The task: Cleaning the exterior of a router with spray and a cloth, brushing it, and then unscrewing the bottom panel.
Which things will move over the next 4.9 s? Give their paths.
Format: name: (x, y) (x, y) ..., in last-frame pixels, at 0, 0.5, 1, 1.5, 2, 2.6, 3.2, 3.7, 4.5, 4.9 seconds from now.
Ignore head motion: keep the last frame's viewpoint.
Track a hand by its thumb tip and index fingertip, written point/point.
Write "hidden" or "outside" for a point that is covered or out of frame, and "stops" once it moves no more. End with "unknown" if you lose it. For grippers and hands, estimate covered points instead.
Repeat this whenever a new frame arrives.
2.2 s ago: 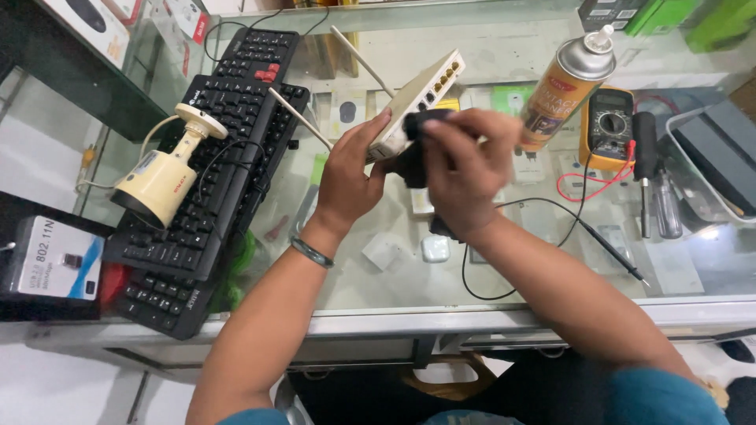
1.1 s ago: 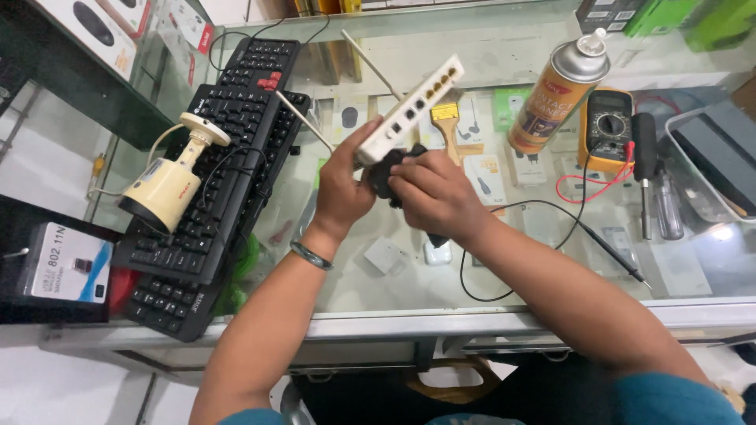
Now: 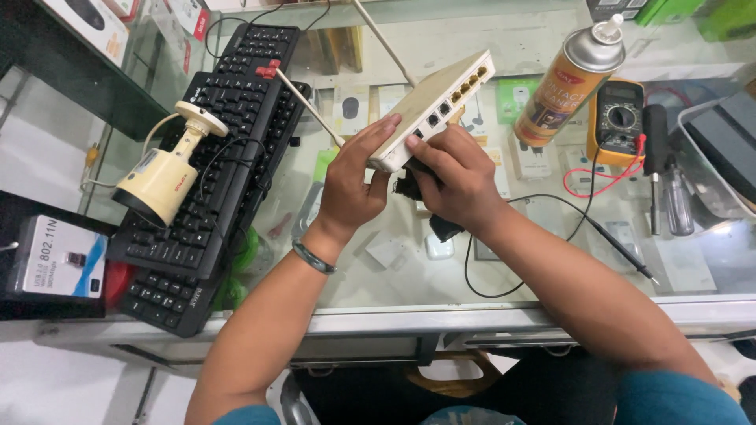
cream router with two antennas: (432, 109) (440, 109) (441, 112) (423, 119) (449, 154) (447, 164) stops
black cloth: (416, 185) (430, 182) (425, 190) (444, 183) (457, 208) (458, 215) stops
left hand: (396, 156)/(397, 125) (396, 156)/(402, 126) (395, 156)/(405, 131) (385, 150)/(387, 124) (418, 179)/(404, 157) (401, 175)/(392, 167) (404, 185)/(398, 170) (407, 178)/(398, 171) (412, 186)/(401, 169) (406, 180)/(396, 171)
right hand: (413, 150)/(408, 140) (412, 156)/(411, 147) (419, 161)/(414, 162) (484, 92)/(484, 78) (520, 132)/(494, 142) (550, 155)/(497, 160) (554, 155)/(501, 161) (551, 155)/(500, 161) (555, 153)/(502, 159) (549, 155)/(498, 160)

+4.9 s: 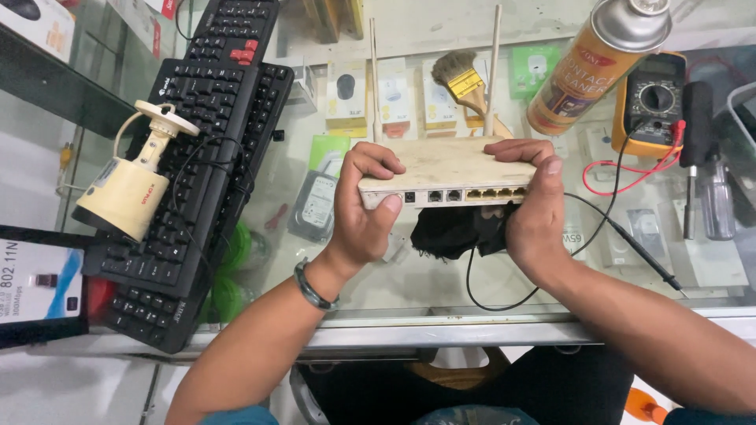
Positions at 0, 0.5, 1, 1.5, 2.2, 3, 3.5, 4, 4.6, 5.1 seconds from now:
cream router with two antennas: (446, 174) (452, 174) (442, 146) (415, 128) (370, 165) (361, 215) (359, 226) (383, 229) (424, 194) (424, 189)
black cloth: (461, 231) (464, 231) (462, 236) (461, 222) (453, 236) (430, 279) (468, 256) (487, 249) (480, 241) (483, 245)
left hand: (394, 195)/(384, 182) (380, 244)/(386, 184) (363, 150)/(375, 114) (340, 154)/(309, 83) (266, 143)/(325, 121) (347, 121)/(396, 159) (335, 138)/(392, 175) (316, 157)/(360, 163) (344, 182)/(395, 122) (346, 162)/(386, 115)
right hand: (566, 164)/(505, 163) (576, 161)/(509, 160) (521, 186)/(516, 139) (484, 162)/(472, 127) (434, 245)/(443, 199) (403, 318)/(401, 255) (442, 224)/(437, 217) (465, 230)/(454, 209) (500, 155)/(490, 142) (504, 143)/(491, 136)

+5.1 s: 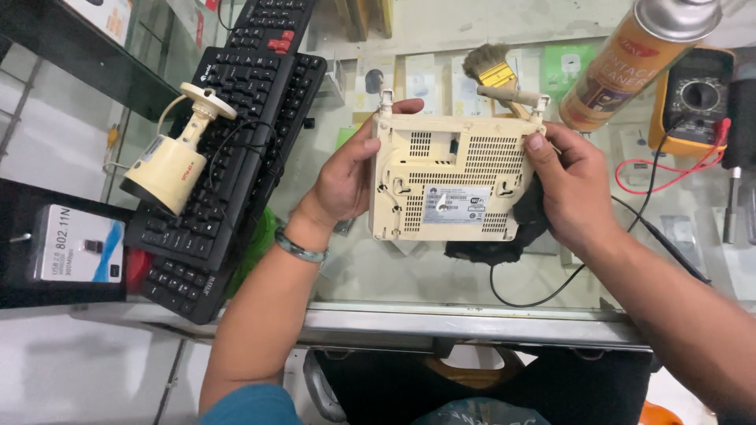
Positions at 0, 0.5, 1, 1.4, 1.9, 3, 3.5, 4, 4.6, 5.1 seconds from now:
cream router with two antennas: (451, 177) (377, 113) (383, 105) (406, 134) (435, 145) (465, 158) (465, 163) (459, 160) (462, 156) (463, 154)
black cloth: (508, 236) (531, 199) (546, 160) (591, 193) stops
large screwdriver with clear gray handle: outside outside outside outside outside (520, 256) (494, 246) (491, 242) (496, 232) (512, 223)
left hand: (376, 146)/(418, 102) (308, 98)/(346, 65) (323, 92)/(360, 62) (370, 128)/(370, 90) (396, 137)/(402, 104) (435, 173)/(441, 120) (434, 177)/(439, 123) (432, 172)/(438, 118) (440, 179)/(457, 149) (442, 177)/(456, 152)
right hand: (535, 134)/(522, 128) (536, 166)/(525, 150) (487, 201)/(481, 195) (745, 186)/outside outside (520, 284)/(545, 265) (501, 284)/(510, 256) (492, 274)/(520, 261) (536, 264)/(539, 269) (521, 252)/(559, 263)

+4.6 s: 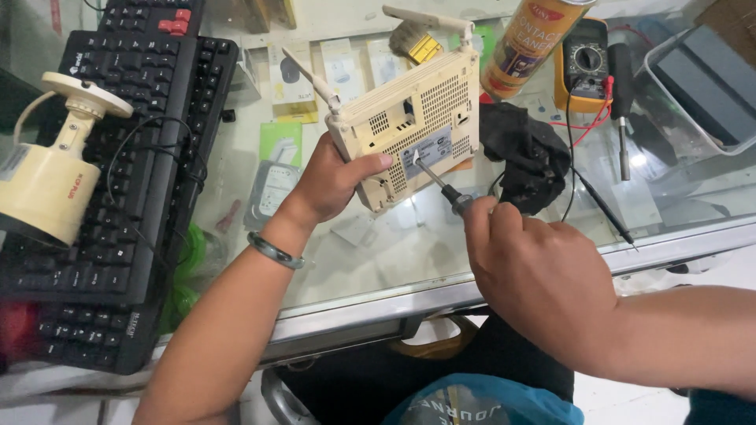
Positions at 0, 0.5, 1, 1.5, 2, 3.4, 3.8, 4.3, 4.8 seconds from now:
cream router with two antennas: (409, 130) (409, 127) (416, 121) (417, 115) (423, 115) (429, 121) (417, 113) (420, 116) (426, 116)
large screwdriver with clear gray handle: (457, 199) (467, 189) (479, 189) (476, 193) (479, 208) (468, 196) (471, 202) (456, 193) (463, 198)
left hand: (391, 156)/(402, 124) (393, 154)/(401, 127) (408, 154)/(403, 116) (413, 166)/(404, 126) (412, 168)/(407, 124) (409, 166)/(409, 141) (401, 164)/(402, 141) (405, 169)/(409, 138) (413, 166)/(419, 133)
right hand: (498, 223)/(501, 228) (478, 216)/(513, 220) (498, 191)/(490, 225) (483, 210)/(494, 188) (485, 191)/(473, 229) (468, 207)/(488, 217) (469, 173)/(457, 223) (456, 207)/(472, 214) (446, 204)/(453, 189)

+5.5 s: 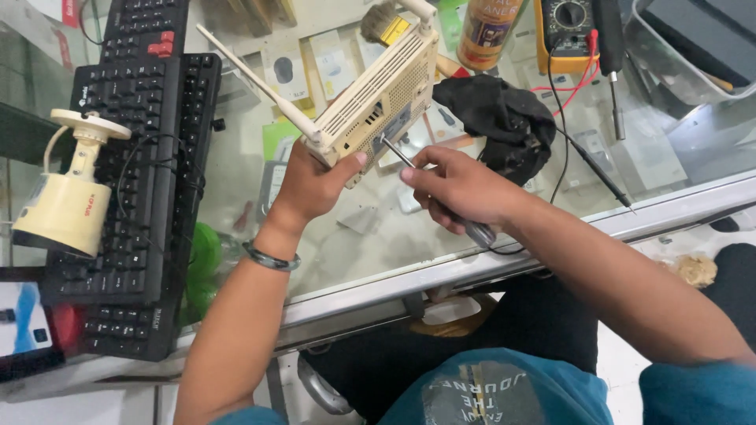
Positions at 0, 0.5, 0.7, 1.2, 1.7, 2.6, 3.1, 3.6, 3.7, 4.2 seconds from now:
cream router with two antennas: (374, 103) (383, 105) (388, 111) (360, 107) (359, 119) (360, 124) (347, 127) (341, 129) (337, 130) (325, 144)
large screwdriver with clear gray handle: (443, 198) (439, 191) (453, 207) (439, 213) (482, 202) (552, 175) (616, 152) stops
flat dark gray case: (704, 35) (704, 35) (704, 35) (704, 35) (704, 35) (704, 35) (704, 35) (731, 9) (726, 3) outside
left hand: (362, 147)/(364, 113) (369, 165)/(372, 142) (368, 161)/(371, 140) (348, 145)/(344, 115) (327, 136)/(329, 101) (325, 141)/(329, 102) (315, 138)/(312, 87) (310, 139)/(310, 87) (304, 140)/(304, 90) (292, 157)/(293, 122)
right hand: (408, 173)/(407, 179) (424, 175)/(430, 178) (419, 168)/(414, 190) (422, 218)/(410, 165) (491, 222)/(475, 179) (553, 198)/(560, 164) (627, 157)/(636, 132) (695, 65)/outside (694, 66)/outside (745, 28)/outside

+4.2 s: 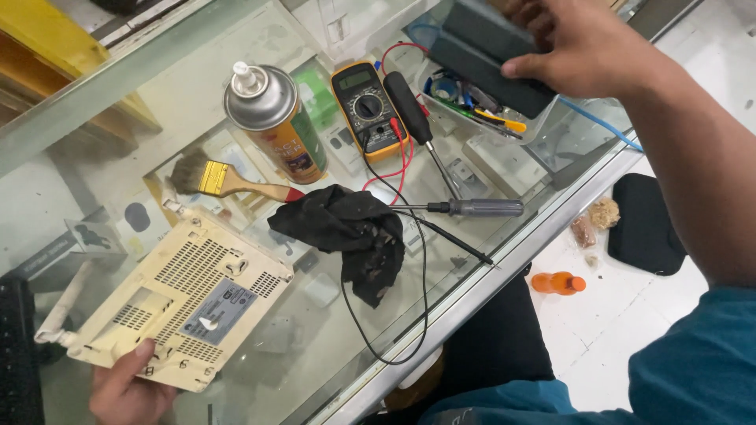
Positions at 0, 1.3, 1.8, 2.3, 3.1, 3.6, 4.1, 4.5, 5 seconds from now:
cream router with two antennas: (187, 301) (185, 297) (184, 291) (186, 288) (171, 294) (168, 297) (166, 299) (168, 298) (165, 293)
small screwdriver with red collar: hidden hidden (265, 315) (244, 317) (226, 318) (247, 299) (267, 290) (252, 296) (251, 300)
flat dark gray case: (490, 53) (466, 147) stops
left hand: (146, 344)/(140, 295) (165, 326)/(154, 290) (164, 325)/(166, 289) (168, 325)/(168, 291) (163, 327)/(165, 297) (170, 333)/(167, 303) (176, 344)/(147, 303) (188, 346)/(139, 301) (189, 340)/(144, 299)

